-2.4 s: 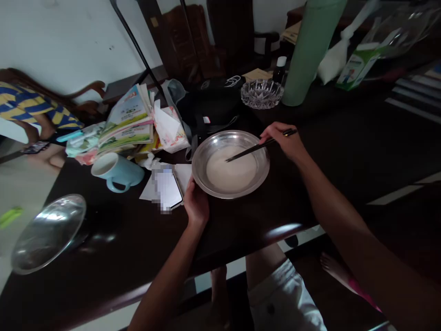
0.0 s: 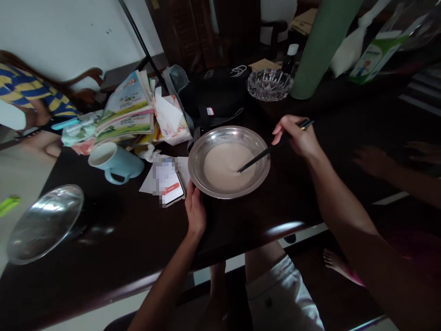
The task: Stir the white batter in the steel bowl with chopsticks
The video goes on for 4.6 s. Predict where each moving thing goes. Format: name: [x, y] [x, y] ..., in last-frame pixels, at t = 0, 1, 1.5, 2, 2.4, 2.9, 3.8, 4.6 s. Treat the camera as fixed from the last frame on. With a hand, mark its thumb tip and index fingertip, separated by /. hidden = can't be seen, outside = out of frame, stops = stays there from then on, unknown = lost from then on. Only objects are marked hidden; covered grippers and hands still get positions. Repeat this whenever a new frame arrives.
pair of black chopsticks: [274, 147] [273, 142] [264, 153] [262, 143] [265, 143] [272, 150] [266, 143] [272, 147]
right hand: [277, 118]/[269, 134] [281, 114]/[272, 131] [271, 125]/[265, 138] [271, 125]/[265, 135] [273, 123]/[267, 134] [276, 120]/[268, 135] stops

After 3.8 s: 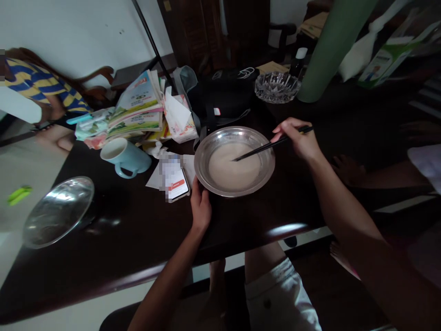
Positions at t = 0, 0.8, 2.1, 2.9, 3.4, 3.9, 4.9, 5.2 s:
pair of black chopsticks: [272, 144] [278, 149] [281, 146] [271, 150] [264, 148] [278, 144] [265, 142] [263, 146]
right hand: [282, 123]/[273, 134] [283, 122]/[275, 136] [284, 122]/[279, 140] [277, 129]/[273, 143] [274, 131]/[271, 143] [281, 124]/[277, 141] [278, 127]/[274, 140] [276, 130]/[272, 142]

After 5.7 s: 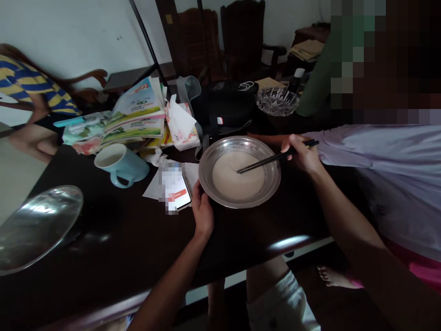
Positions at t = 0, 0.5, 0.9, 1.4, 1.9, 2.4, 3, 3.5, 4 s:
left hand: [207, 191]/[204, 178] [207, 191]/[204, 178] [207, 191]/[204, 178] [207, 191]/[204, 177] [210, 193]/[207, 180] [208, 187]/[204, 178] [208, 191]/[203, 179] [205, 192]/[205, 181] [163, 154]/[159, 145]
right hand: [286, 138]/[279, 153] [282, 140]/[276, 154] [288, 135]/[280, 152] [282, 142]/[276, 154] [290, 135]/[283, 150] [285, 139]/[278, 155] [292, 136]/[285, 154] [279, 144]/[274, 156] [286, 138]/[280, 154]

